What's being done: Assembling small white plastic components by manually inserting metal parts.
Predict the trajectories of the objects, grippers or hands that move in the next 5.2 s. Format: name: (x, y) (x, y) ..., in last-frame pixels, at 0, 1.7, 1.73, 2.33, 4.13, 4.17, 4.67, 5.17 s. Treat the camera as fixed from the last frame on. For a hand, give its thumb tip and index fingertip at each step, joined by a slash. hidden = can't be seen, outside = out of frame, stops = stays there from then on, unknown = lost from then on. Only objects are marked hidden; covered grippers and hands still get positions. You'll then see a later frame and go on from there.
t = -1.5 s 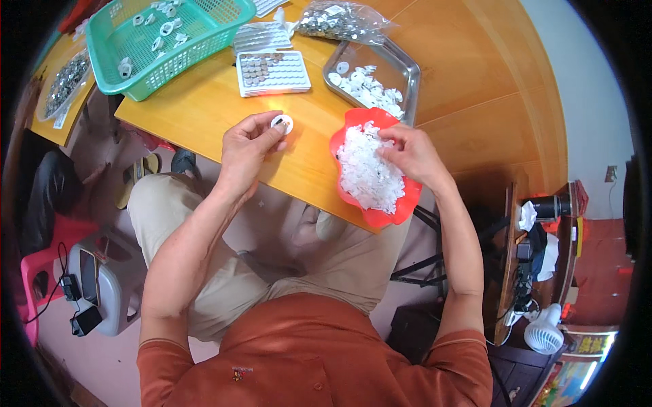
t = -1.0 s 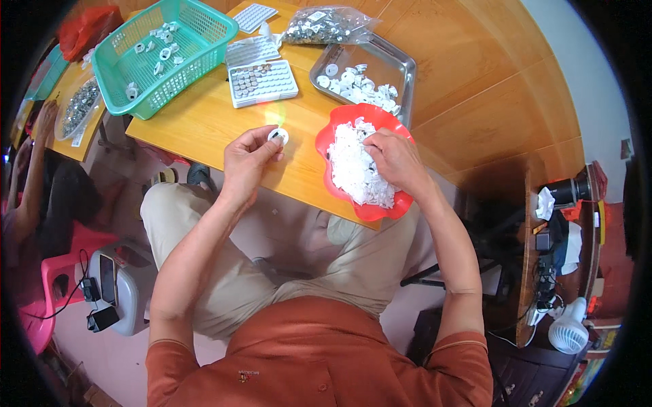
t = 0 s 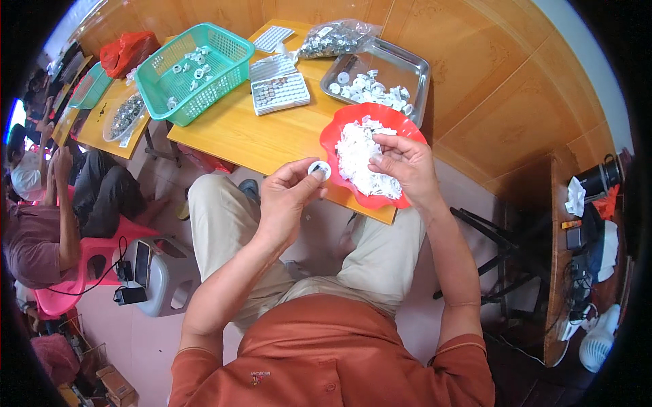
round white plastic housing: (320, 170) (338, 181) (338, 181) (336, 185) (397, 88) (396, 88) (338, 150) (338, 161)
small white plastic cover: (375, 160) (344, 180) (344, 180) (340, 186) hidden hidden hidden hidden
left hand: (318, 173)/(318, 161) (336, 187)/(338, 172) (336, 188)/(337, 173) (332, 193)/(334, 177) (311, 174)/(308, 160) (310, 174)/(308, 160) (337, 153)/(336, 140) (334, 164)/(335, 153)
right hand: (377, 154)/(373, 142) (350, 182)/(345, 172) (350, 183)/(345, 173) (349, 188)/(349, 183) (402, 89)/(403, 89) (401, 89)/(402, 89) (347, 152)/(343, 148) (347, 163)/(345, 158)

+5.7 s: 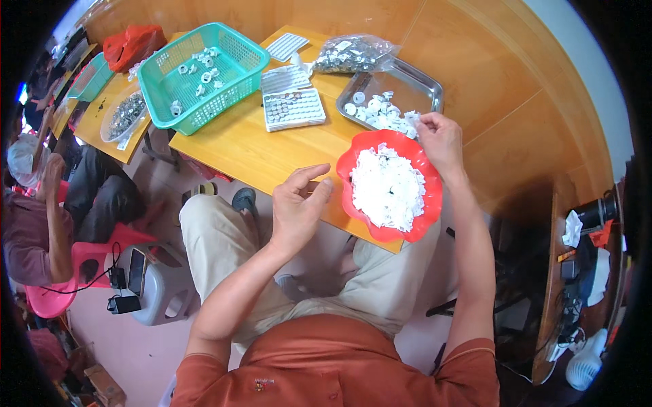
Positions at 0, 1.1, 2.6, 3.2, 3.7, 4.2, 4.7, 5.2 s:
round white plastic housing: hidden hidden (283, 139) (304, 159) (314, 171) (313, 171) (310, 167) (308, 169)
left hand: (328, 184)/(328, 169) (261, 128)/(263, 124) (277, 138)/(285, 131) (298, 158)/(303, 151) (312, 170)/(315, 164) (309, 171)/(314, 165) (304, 168)/(310, 161) (302, 171)/(307, 162)
right hand: (420, 122)/(422, 120) (238, 70)/(241, 65) (289, 134)/(289, 130) (395, 173)/(395, 165) (371, 189)/(372, 179) (374, 184)/(376, 183) (376, 184)/(378, 178) (370, 181)/(370, 178)

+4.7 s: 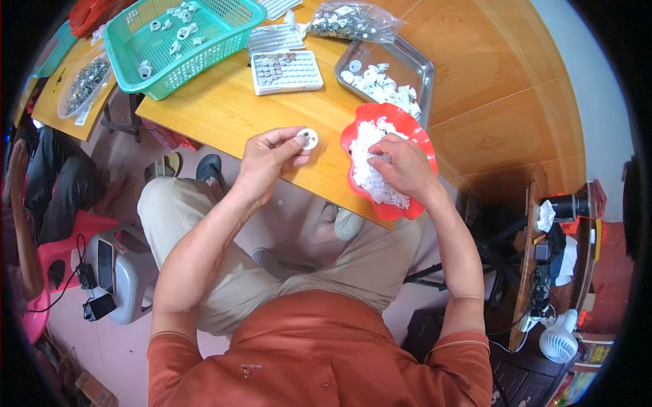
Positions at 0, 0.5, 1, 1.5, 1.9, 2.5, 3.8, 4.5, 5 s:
round white plastic housing: (307, 138) (304, 140) (303, 139) (302, 138) (302, 132) (300, 127) stops
left hand: (301, 139)/(305, 132) (298, 143)/(303, 132) (297, 144)/(301, 134) (296, 142)/(301, 130) (297, 136)/(301, 124) (296, 130)/(300, 120) (299, 126)/(299, 118) (301, 127)/(301, 117) (302, 132)/(303, 123)
right hand: (375, 160)/(376, 154) (371, 157)/(370, 153) (341, 104)/(343, 100) (304, 58)/(296, 51) (302, 60)/(299, 57) (303, 56)/(302, 55) (316, 122)/(315, 117) (312, 127)/(313, 121) (313, 128)/(313, 126)

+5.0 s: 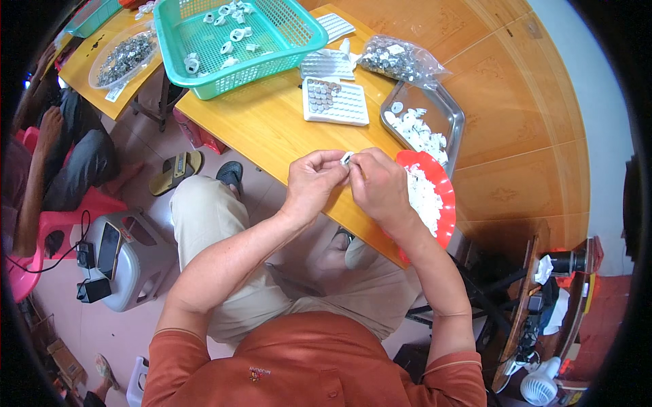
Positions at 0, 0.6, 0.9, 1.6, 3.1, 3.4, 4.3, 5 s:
round white plastic housing: (347, 159) (344, 160) (348, 159) (347, 160) (329, 153) stops
left hand: (344, 166)/(345, 156) (344, 168)/(344, 159) (344, 168)/(347, 158) (347, 165)/(346, 155) (327, 156)/(326, 147) stops
right hand: (356, 165)/(357, 163) (355, 166)/(357, 160) (354, 162)/(357, 150) (354, 164)/(352, 155) (345, 93)/(341, 85) (345, 91)/(343, 89) (351, 102)/(351, 99) (345, 147)/(343, 140)

